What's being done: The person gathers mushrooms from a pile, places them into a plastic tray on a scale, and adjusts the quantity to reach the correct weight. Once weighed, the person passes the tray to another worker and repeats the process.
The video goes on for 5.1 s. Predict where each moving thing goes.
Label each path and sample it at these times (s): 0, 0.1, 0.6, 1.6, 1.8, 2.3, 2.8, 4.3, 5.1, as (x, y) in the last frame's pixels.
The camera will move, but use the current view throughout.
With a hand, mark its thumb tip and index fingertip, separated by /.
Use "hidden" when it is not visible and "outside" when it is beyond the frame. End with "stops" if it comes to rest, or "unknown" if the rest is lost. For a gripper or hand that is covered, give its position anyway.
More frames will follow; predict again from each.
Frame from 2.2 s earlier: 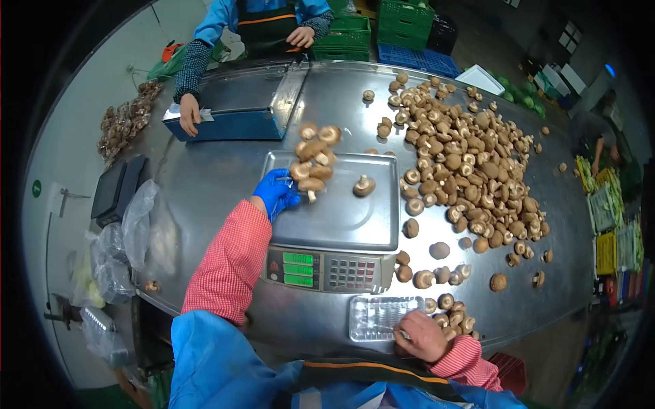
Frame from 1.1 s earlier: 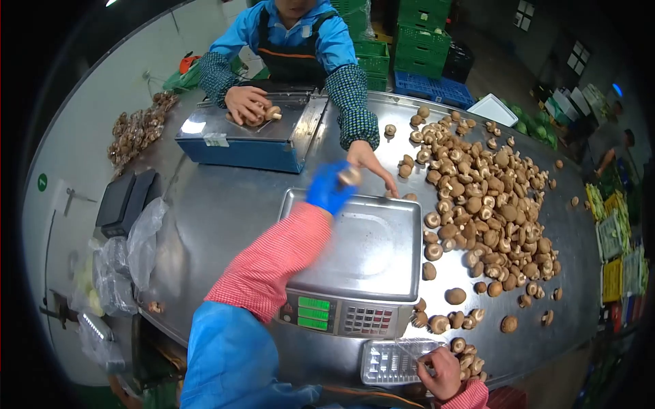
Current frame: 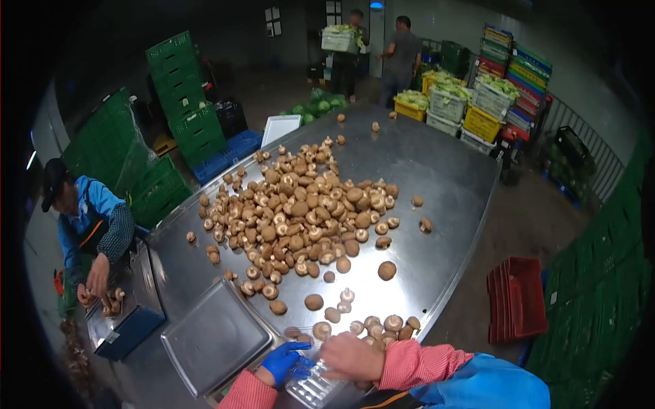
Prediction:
clear plastic tray: (315, 378) (343, 349) (423, 276) (375, 313) (374, 310) (319, 314) (232, 334) (220, 337) (128, 308)
handful of brown mushrooms: (387, 330) (386, 331) (381, 333) (368, 309) (370, 306) (316, 313) (232, 334) (220, 336) (128, 308)
left hand: (299, 350)/(310, 345) (321, 352)/(331, 348) (364, 357)/(360, 320) (372, 322)/(356, 297) (368, 313)/(352, 287) (299, 299)/(287, 284) (220, 319)/(214, 306) (213, 359)/(208, 355) (140, 328)/(135, 324)
right hand: (329, 365)/(328, 353) (343, 348)/(341, 327) (433, 263)/(429, 259) (377, 292)/(369, 297) (384, 288)/(375, 293) (330, 291)/(324, 287) (254, 327)/(257, 332) (337, 394)/(339, 390) (310, 374)/(311, 369)

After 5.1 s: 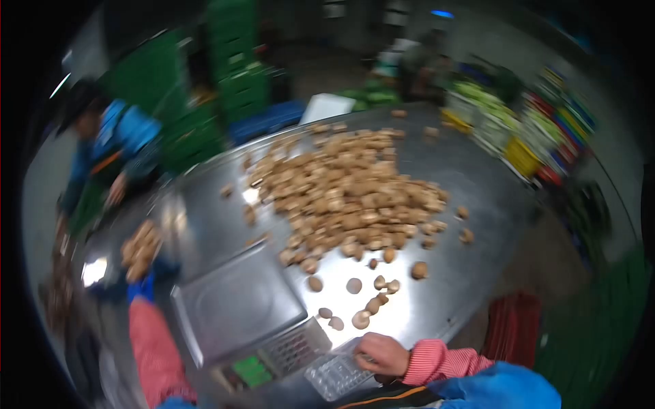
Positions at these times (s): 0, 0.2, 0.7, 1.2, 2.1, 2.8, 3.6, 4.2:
clear plastic tray: (141, 251) (138, 247) (222, 208) stops
clear plastic tray: (340, 372) (342, 371) (338, 330) (453, 279) (413, 261) (402, 274) (343, 293) (260, 301)
handful of brown mushrooms: (141, 251) (138, 246) (222, 207) stops
handful of brown mushrooms: hidden hidden hidden hidden (407, 246) (420, 259) (356, 289) (262, 301)
left hand: (146, 274)/(141, 269) (135, 269)/(141, 267) (332, 325)/(336, 323) (340, 287)/(316, 261) (398, 276)/(378, 235) (420, 270)/(405, 255) (334, 269)/(330, 260) (246, 278)/(239, 266)
right hand: (359, 359)/(362, 354) (362, 352)/(366, 346) (369, 354)/(372, 340) (476, 269)/(474, 267) (429, 244)/(426, 243) (418, 258)/(411, 257) (369, 273)/(360, 280) (349, 287)/(350, 271)

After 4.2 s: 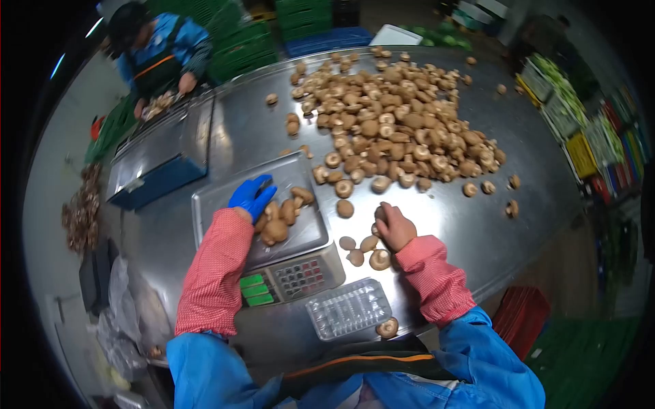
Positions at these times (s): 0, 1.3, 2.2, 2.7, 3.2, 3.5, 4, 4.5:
clear plastic tray: (280, 217) (250, 217) (246, 222) (214, 221) (171, 155) (157, 139) stops
clear plastic tray: (349, 309) (349, 309) (349, 309) (349, 309) (349, 309) (351, 305) (370, 297) (468, 235)
handful of brown mushrooms: (280, 217) (249, 216) (245, 222) (213, 220) (171, 154) (159, 137) stops
left hand: (270, 190)/(265, 176) (250, 237)/(220, 211) (247, 248)/(239, 246) (224, 236)/(218, 227) (171, 176)/(172, 171) (181, 181)/(195, 189) (368, 267)/(374, 268) (363, 179)/(335, 148)
right hand: (379, 222)/(384, 205) (353, 192)/(350, 185) (305, 242)/(310, 235) (352, 338)/(354, 334) (350, 340)/(356, 335) (349, 340)/(346, 329) (397, 300)/(410, 271) (496, 228)/(495, 228)

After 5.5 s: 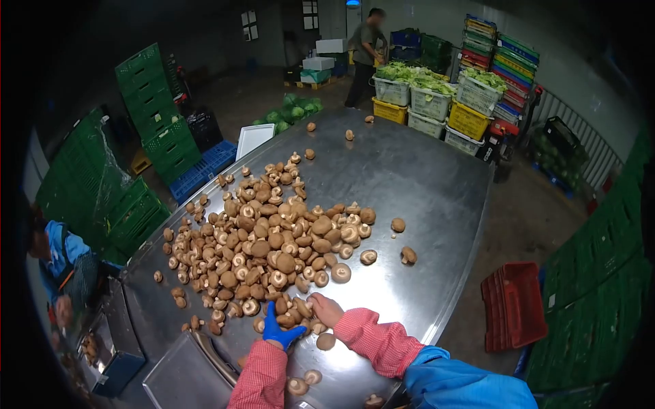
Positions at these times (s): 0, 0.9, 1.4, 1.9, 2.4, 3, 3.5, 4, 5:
clear plastic tray: (305, 319) (287, 356) (198, 378) (194, 384) (194, 386) (192, 394) (131, 369) (107, 350) (88, 358)
handful of brown mushrooms: (292, 311) (283, 351) (197, 376) (194, 384) (192, 385) (196, 389) (137, 362) (113, 343) (84, 307)
left hand: (305, 331)/(271, 302) (254, 342)/(247, 331) (189, 371)/(185, 358) (165, 381)/(151, 368) outside outside (144, 391)/(138, 388) (117, 369)/(122, 368) outside
right hand: (311, 301)/(310, 299) (302, 337)/(295, 340) (217, 381)/(220, 383) outside outside outside outside outside outside

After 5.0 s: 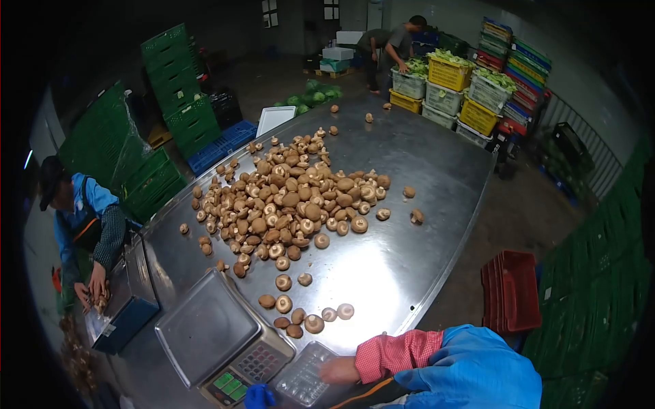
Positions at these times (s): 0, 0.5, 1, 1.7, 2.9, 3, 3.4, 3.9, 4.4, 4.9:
clear plastic tray: (309, 374) (306, 372) (353, 326) (317, 241) (312, 289) (295, 291) (217, 305) (209, 318) stops
handful of brown mushrooms: hidden hidden hidden (299, 234) (307, 279) (292, 284) (215, 304) (207, 318) stops
single brown mushroom: hidden hidden hidden hidden hidden hidden hidden hidden (222, 280) (248, 287)
left hand: (263, 386)/(266, 390) (285, 401)/(287, 401) (318, 313)/(310, 297) (301, 257)/(279, 234) (290, 264)/(297, 264) (275, 269)/(283, 269) (205, 282)/(217, 283) (172, 301)/(177, 298) (216, 357)/(211, 359) (213, 352)/(208, 352)
right hand: (331, 384)/(333, 380) (325, 381)/(324, 377) (343, 306)/(338, 301) (323, 230)/(324, 225) (329, 263)/(316, 266) (310, 268)/(298, 277) (231, 317)/(240, 319) (240, 325)/(241, 324) (220, 292)/(225, 282) (250, 288)/(253, 279)

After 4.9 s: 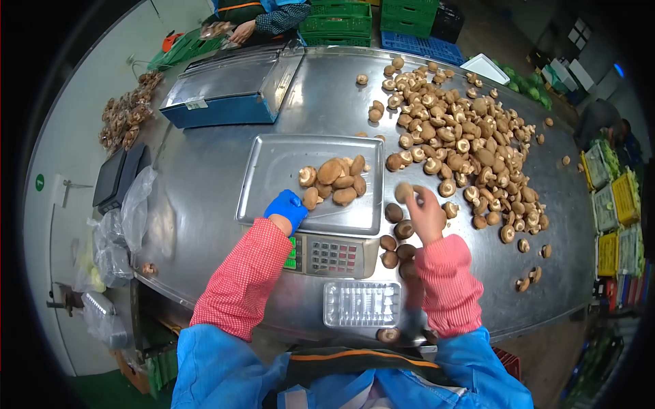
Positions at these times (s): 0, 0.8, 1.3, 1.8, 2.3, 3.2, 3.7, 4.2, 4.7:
clear plastic tray: (334, 182) (324, 188) (317, 185) (253, 141) (217, 158) (235, 173) (235, 173) hidden hidden
clear plastic tray: (361, 304) (361, 304) (361, 304) (361, 304) (361, 304) (370, 308) (432, 313) (487, 253) (470, 222)
handful of brown mushrooms: (334, 181) (324, 187) (317, 184) (253, 140) (217, 158) (235, 173) (235, 173) hidden hidden
handful of brown mushrooms: hidden hidden hidden hidden hidden hidden hidden (448, 180) (481, 213)
left hand: (301, 210)/(295, 206) (294, 198)/(289, 190) (290, 198)/(284, 189) (245, 172)/(237, 162) (208, 173)/(210, 170) (290, 247)/(294, 263) (430, 285)/(433, 272) (449, 201)/(444, 156) (475, 235)/(477, 194)
right hand: (408, 197)/(415, 190) (378, 207)/(386, 198) (346, 232)/(356, 228) (360, 333)/(362, 328) (360, 332)/(363, 329) (378, 333)/(382, 330) (450, 306)/(452, 294) (517, 251)/(516, 249) (497, 219)/(491, 221)

